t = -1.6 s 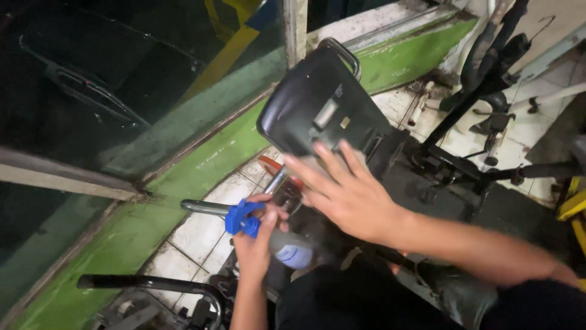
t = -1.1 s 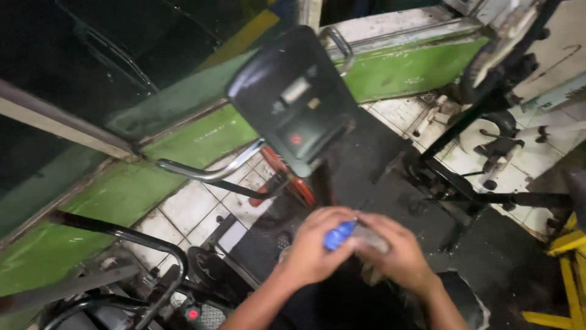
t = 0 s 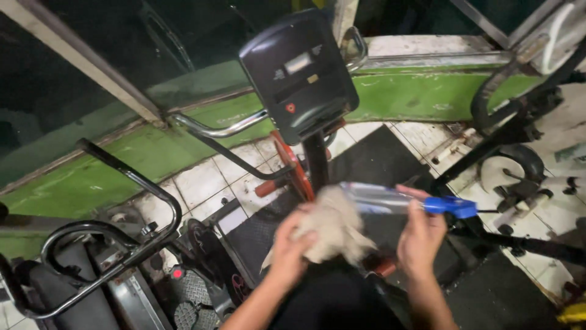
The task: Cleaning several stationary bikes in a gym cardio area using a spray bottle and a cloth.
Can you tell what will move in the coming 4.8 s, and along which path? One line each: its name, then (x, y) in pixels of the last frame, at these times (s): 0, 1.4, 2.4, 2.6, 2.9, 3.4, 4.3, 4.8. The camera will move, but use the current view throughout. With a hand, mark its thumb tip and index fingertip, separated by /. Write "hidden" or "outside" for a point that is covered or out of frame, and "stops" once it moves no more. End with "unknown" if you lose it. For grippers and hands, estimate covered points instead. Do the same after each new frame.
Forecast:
clear spray bottle with blue trigger: (403, 202) (376, 225) (379, 223) (376, 221) (369, 218) (406, 202) (385, 210) (365, 205)
beige cleaning cloth: (328, 227) (301, 111) (330, 210) (331, 210) (336, 209) (356, 197) (350, 115) (347, 115)
left hand: (315, 237)/(313, 220) (290, 133)/(288, 128) (322, 198)/(320, 183) (343, 217)/(334, 194) (337, 223)/(335, 187) (318, 187)/(330, 192) (347, 147)/(346, 133) (345, 144)/(346, 127)
right hand: (412, 201)/(410, 190) (378, 210)/(374, 207) (364, 218)/(365, 204) (356, 223)/(357, 192) (354, 220)/(363, 197) (400, 188)/(410, 170) (382, 191)/(381, 184) (362, 186)/(361, 180)

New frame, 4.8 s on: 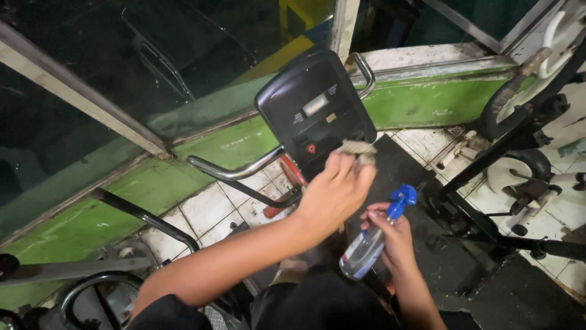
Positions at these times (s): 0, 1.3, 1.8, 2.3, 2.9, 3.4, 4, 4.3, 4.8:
clear spray bottle with blue trigger: (377, 234) (388, 243) (383, 245) (400, 253) (375, 247) (393, 275) (410, 285) (436, 284) (402, 269)
beige cleaning cloth: (355, 154) (275, 174) (316, 125) (243, 150) (333, 230) (330, 265) (347, 281) (361, 270) (342, 288)
left hand: (356, 182)/(355, 166) (273, 164)/(263, 153) (328, 136)/(303, 104) (245, 151)/(221, 132) (303, 227)/(312, 219) (297, 293)/(313, 234) (320, 266)/(314, 264) (344, 276)/(339, 268) (337, 255)/(347, 250)
right hand: (373, 214)/(370, 208) (384, 222)/(382, 218) (380, 223)/(378, 219) (395, 230)/(393, 225) (356, 247)/(363, 218) (365, 272)/(373, 245) (386, 287)/(393, 276) (406, 282)/(409, 269) (380, 267)/(385, 247)

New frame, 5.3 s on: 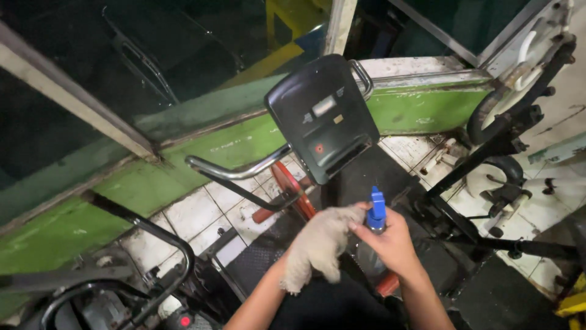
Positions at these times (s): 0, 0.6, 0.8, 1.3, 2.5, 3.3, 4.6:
clear spray bottle with blue trigger: (374, 233) (381, 238) (389, 246) (374, 240) (366, 232) (366, 232) (390, 244)
beige cleaning cloth: (320, 244) (279, 143) (296, 129) (321, 112) (246, 139) (292, 104) (350, 117)
left hand: (352, 230)/(364, 220) (314, 157)/(281, 127) (318, 124)/(277, 91) (353, 144)/(341, 122) (183, 155)/(200, 150) (321, 123)/(324, 96) (366, 154)/(371, 121)
right hand: (353, 227)/(356, 210) (369, 221)/(372, 208) (377, 228)/(380, 216) (364, 223)/(366, 211) (355, 215)/(358, 204) (358, 214)/(363, 203) (376, 229)/(376, 220)

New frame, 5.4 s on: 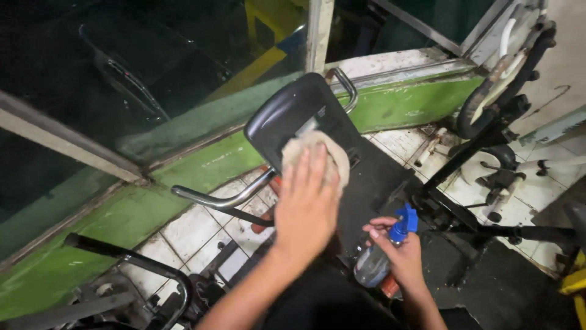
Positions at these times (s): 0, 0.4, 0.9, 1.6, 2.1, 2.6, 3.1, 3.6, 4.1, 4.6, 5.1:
clear spray bottle with blue trigger: (385, 248) (378, 247) (382, 242) (355, 165) (356, 164) (331, 188) (410, 195) (403, 222) (385, 228) (308, 248) (260, 237)
beige cleaning cloth: (316, 160) (297, 126) (315, 143) (315, 139) (315, 115) (276, 149) (313, 145) (344, 140) (211, 218) (230, 174) (171, 214)
left hand: (338, 192)/(334, 169) (319, 110)/(305, 84) (330, 130)/(321, 99) (102, 203)/(105, 191) (107, 245)/(100, 225) (262, 201)/(250, 173) (332, 155)/(318, 97) (352, 176)/(356, 147) (207, 222)/(168, 200) (245, 177)/(244, 174) (162, 231)/(163, 196)
right hand: (373, 231)/(373, 222) (365, 232)/(365, 224) (365, 227)/(369, 209) (330, 169)/(342, 146) (307, 155)/(330, 107) (299, 198)/(287, 147) (386, 194)/(384, 165) (387, 209)/(382, 193) (370, 217)/(364, 205) (289, 239)/(285, 226) (242, 235)/(239, 223)

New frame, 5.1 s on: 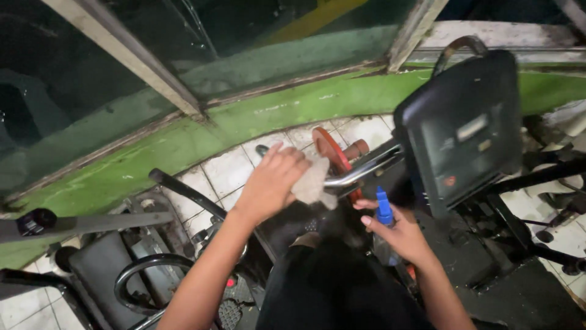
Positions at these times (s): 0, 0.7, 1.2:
clear spray bottle with blue trigger: (385, 229) (390, 229) (423, 251)
beige cleaning cloth: (309, 182) (258, 179) (281, 162)
left hand: (293, 195)/(308, 161) (245, 177)/(267, 158) (295, 160)/(286, 150)
right hand: (365, 220)/(361, 206) (372, 218)/(367, 203) (401, 236)/(396, 221)

